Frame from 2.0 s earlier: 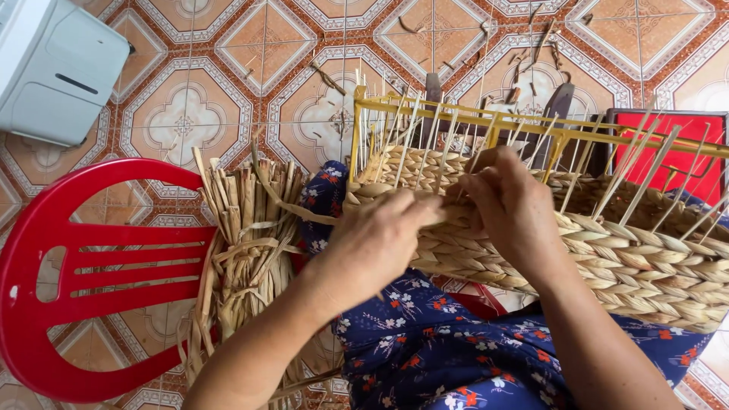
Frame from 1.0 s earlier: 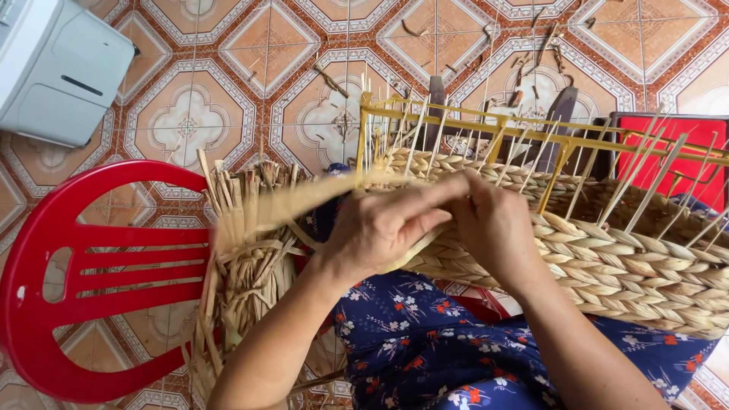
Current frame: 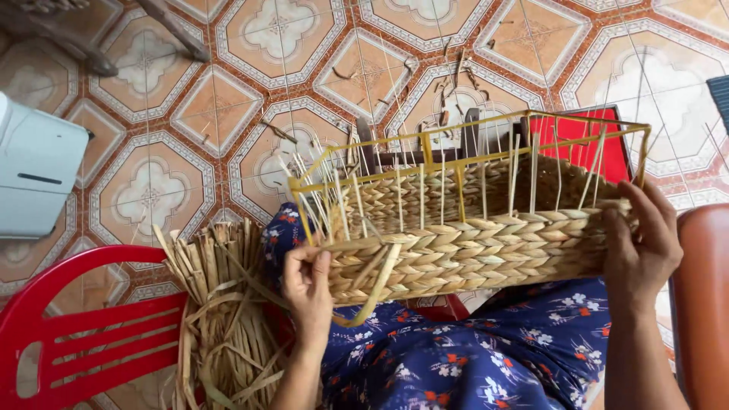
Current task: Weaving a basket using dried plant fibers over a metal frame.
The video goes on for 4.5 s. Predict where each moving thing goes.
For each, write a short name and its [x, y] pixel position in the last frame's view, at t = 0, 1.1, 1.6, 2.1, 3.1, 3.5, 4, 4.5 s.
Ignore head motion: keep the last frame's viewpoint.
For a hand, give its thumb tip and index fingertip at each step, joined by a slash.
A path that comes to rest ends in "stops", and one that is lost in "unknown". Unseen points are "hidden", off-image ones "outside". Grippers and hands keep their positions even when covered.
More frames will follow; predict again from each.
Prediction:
woven basket on yellow metal frame: [473, 214] [481, 230] [480, 226] [477, 227] [476, 227] [478, 228] [480, 228] [474, 231]
long dried fiber strand: [376, 290] [376, 290] [278, 321] [248, 288] [264, 241] [244, 278] [317, 272] [267, 275]
short dried fiber strand: [367, 269] hidden hidden [282, 230] hidden hidden hidden [240, 318]
left hand: [321, 256]/[319, 254] [327, 263]/[322, 253] [385, 264]/[370, 252] [366, 265]/[362, 244] [353, 233]/[358, 221] [375, 267]/[368, 255] [350, 257]/[336, 264] [349, 259]/[356, 233]
right hand: [611, 211]/[623, 191] [389, 265]/[387, 221] [391, 241]/[399, 236] [381, 263]/[373, 237] [390, 226]/[391, 217] [388, 233]/[381, 223] [391, 222]/[386, 223] [416, 209]/[404, 213]

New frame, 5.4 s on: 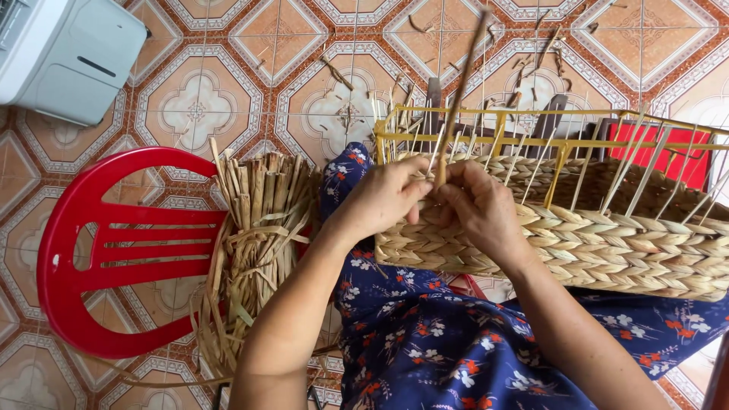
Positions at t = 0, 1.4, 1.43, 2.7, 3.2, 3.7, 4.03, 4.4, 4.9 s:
long dried fiber strand: [453, 108] [348, 172] [348, 173] [347, 189] [369, 185] [292, 214] [225, 212] [351, 210] [343, 221]
short dried fiber strand: hidden [373, 212] [373, 213] [382, 225] [363, 235] [344, 244] [363, 234] [380, 203] [389, 131]
left hand: [423, 183]/[429, 178] [359, 223]/[348, 217] [358, 222]/[345, 217] [396, 180]/[411, 180] [387, 195]/[361, 151] [276, 223]/[280, 228] [356, 268]/[348, 184] [354, 218]/[361, 212] [331, 147]/[373, 150]
right hand: [443, 189]/[441, 183] [449, 194]/[438, 189] [444, 203]/[433, 193] [425, 180]/[424, 179] [409, 200]/[407, 186] [412, 190]/[416, 184] [412, 187]/[410, 175] [427, 195]/[418, 190] [409, 191]/[417, 177]

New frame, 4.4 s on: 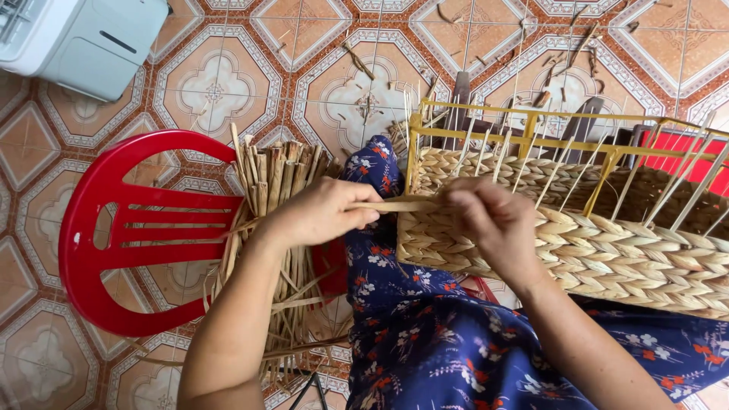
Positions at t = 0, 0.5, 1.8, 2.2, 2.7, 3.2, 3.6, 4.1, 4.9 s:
woven basket on yellow metal frame: [575, 216] [578, 220] [563, 220] [574, 221] [587, 209] [565, 208] [548, 209] [541, 211] [554, 217]
long dried fiber strand: [370, 206] [362, 218] [356, 183] [362, 184] [373, 185] [506, 253] [533, 276] [580, 269] [574, 312]
short dried fiber strand: [399, 200] [416, 126] [380, 202] [389, 202] [405, 202] [650, 336] stops
left hand: [373, 215]/[380, 209] [356, 140]/[398, 146] [397, 214]/[389, 177] [401, 194]/[400, 192] [368, 126]/[374, 110] [372, 160]/[387, 132] [397, 232]/[383, 195] [617, 351]/[607, 279] [687, 275]/[693, 256]
right hand: [452, 197]/[442, 191] [433, 192]/[443, 177] [429, 194]/[426, 179] [405, 194]/[421, 171] [461, 190]/[488, 173] outside [718, 253]/outside [723, 268]/outside [728, 273]/outside

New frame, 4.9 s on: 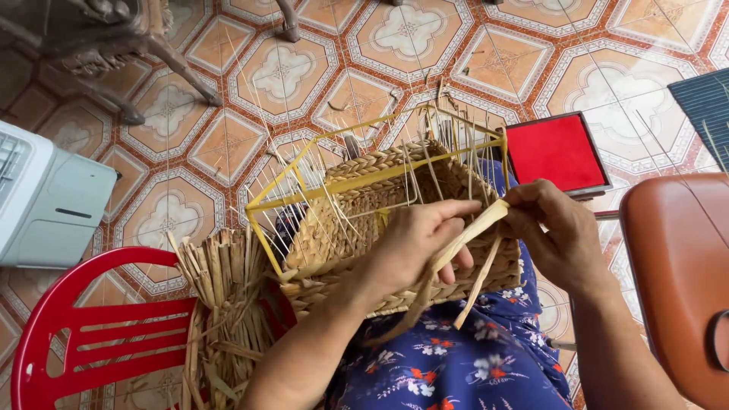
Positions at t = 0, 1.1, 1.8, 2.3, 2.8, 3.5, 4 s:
woven basket on yellow metal frame: [393, 216] [386, 232] [384, 229] [384, 229] [377, 226] [381, 236] [381, 230]
long dried fiber strand: [431, 279] [311, 277] [399, 270] [275, 280] [320, 285] [273, 316] [288, 304]
short dried fiber strand: [478, 282] [478, 282] [474, 278] [471, 275] [577, 166] [504, 167] [502, 151]
left hand: [462, 219]/[480, 209] [377, 254]/[347, 206] [490, 245]/[480, 206] [391, 255]/[403, 241] [449, 243]/[455, 220] [433, 244]/[448, 226] [493, 238]/[488, 229]
right hand: [509, 212]/[514, 202] [506, 214]/[498, 188] [496, 210]/[487, 195] [505, 192]/[504, 190] [520, 195]/[513, 186] [485, 227]/[482, 206] [497, 205]/[495, 196]

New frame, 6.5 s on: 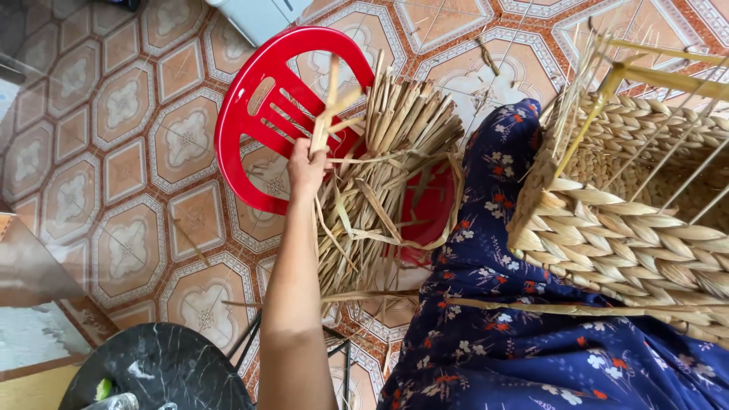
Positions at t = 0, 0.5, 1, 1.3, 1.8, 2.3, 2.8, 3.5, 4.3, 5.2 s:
woven basket on yellow metal frame: hidden hidden [682, 213] outside outside [721, 232] outside [719, 226] [698, 212] [706, 223]
long dried fiber strand: [524, 307] [524, 307] [524, 307] [524, 307] [524, 307] [524, 307] [524, 307] [531, 297] [540, 285] [567, 253]
wide dried fiber strand: [322, 125] [340, 116] [423, 77] [635, 257] [606, 211] outside [650, 224] [644, 231] [555, 217] [626, 170]
left hand: [323, 150]/[320, 152] [320, 142]/[314, 138] [354, 119]/[358, 111] [560, 241]/[583, 223] outside outside outside outside outside outside

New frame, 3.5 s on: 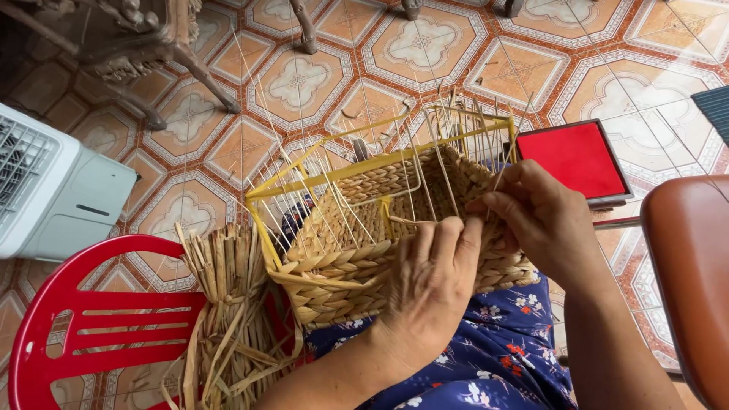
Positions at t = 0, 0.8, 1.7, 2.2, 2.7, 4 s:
long dried fiber strand: [387, 319] [407, 304] [409, 267] [319, 278] [407, 266] [397, 314]
wide dried fiber strand: [336, 259] [305, 274] [299, 231] [337, 234] [303, 346] [266, 284]
left hand: [468, 270]/[474, 215] [436, 210]/[448, 189] [382, 230]/[379, 215] [441, 234]/[445, 229] [407, 281]/[399, 276] [411, 242]/[399, 231]
right hand: [491, 194]/[500, 195] [485, 207]/[483, 196] [477, 200]/[477, 201] [477, 198]/[478, 199] [449, 244]/[440, 218] [446, 217]/[448, 210]

